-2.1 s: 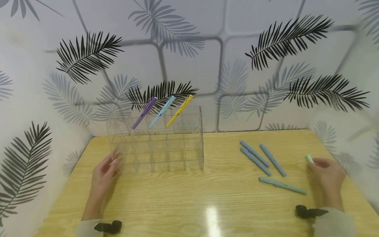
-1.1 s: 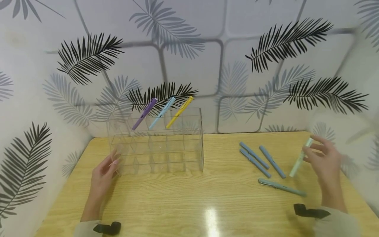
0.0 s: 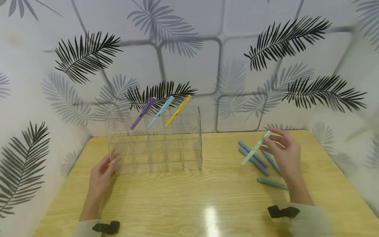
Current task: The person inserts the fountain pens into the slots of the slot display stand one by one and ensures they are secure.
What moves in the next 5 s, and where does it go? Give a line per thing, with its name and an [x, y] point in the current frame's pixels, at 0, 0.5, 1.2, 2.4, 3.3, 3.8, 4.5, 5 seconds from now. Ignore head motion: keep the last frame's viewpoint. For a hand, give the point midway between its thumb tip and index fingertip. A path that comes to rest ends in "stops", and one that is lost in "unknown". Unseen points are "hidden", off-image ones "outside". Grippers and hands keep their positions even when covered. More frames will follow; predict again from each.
light mint green fountain pen: [256, 148] [226, 149] [182, 135] [147, 128] [145, 136] stops
right hand: [260, 133] [233, 135] [194, 122] [157, 118] [155, 123] [159, 124] [167, 125] [184, 128]

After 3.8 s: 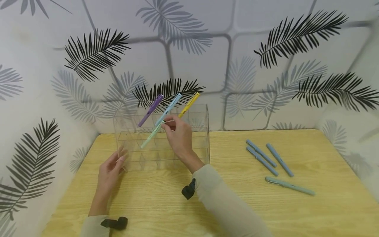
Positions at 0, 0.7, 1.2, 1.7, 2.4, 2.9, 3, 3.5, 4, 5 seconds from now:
gray-green fountain pen: [290, 186] [290, 186] [290, 186] [290, 186] [290, 186] [290, 186] [290, 186] [290, 186] [280, 181] [257, 169]
right hand: [166, 122] [174, 123] [192, 126] [213, 138] [245, 156] [263, 168] [265, 170] [269, 178] [262, 166] [246, 148]

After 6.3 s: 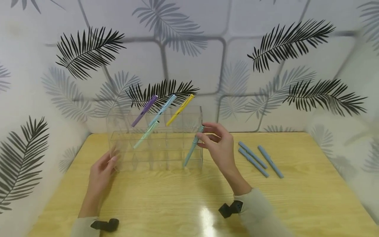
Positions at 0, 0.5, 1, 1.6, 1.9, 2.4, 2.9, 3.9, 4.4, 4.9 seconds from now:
gray-green fountain pen: [194, 146] [180, 133] [171, 127] [165, 131] [163, 133] stops
right hand: [200, 128] [190, 117] [183, 114] [175, 119] [171, 121] [174, 122] [176, 123] [224, 132] [254, 137] [261, 147]

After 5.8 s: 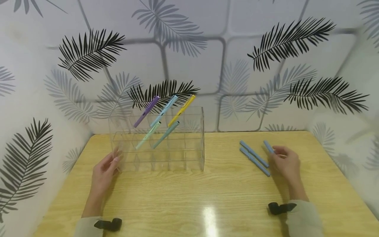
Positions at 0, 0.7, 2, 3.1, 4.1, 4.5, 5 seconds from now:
blue fountain pen: [275, 156] [272, 146] [234, 145] [195, 124] [180, 132] stops
right hand: [266, 148] [262, 137] [236, 129] [205, 112] [189, 119] [188, 121] [191, 122]

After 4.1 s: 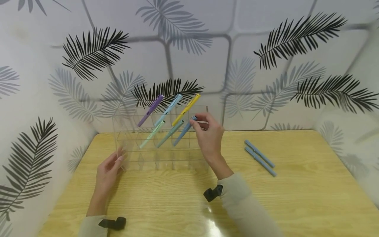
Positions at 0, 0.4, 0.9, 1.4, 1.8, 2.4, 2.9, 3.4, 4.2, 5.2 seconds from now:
blue fountain pen: [259, 153] [259, 153] [259, 153] [259, 153] [259, 153] [259, 153] [259, 153] [259, 153] [262, 152] [267, 138]
right hand: [193, 118] [192, 120] [195, 121] [196, 122] [195, 122] [216, 126] [243, 138] [257, 146] [260, 151] [260, 136]

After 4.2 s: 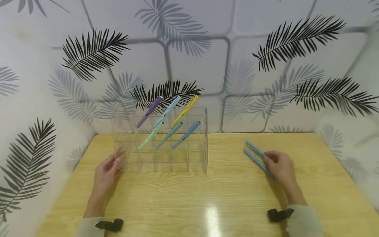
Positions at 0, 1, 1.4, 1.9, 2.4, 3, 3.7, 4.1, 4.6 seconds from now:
blue fountain pen: [261, 154] [266, 140] [256, 144] [238, 154] [220, 159] [192, 159] [167, 153] [158, 149] [153, 152]
right hand: [259, 153] [259, 138] [248, 140] [233, 144] [218, 139] [199, 140] [178, 135] [169, 136] [163, 140]

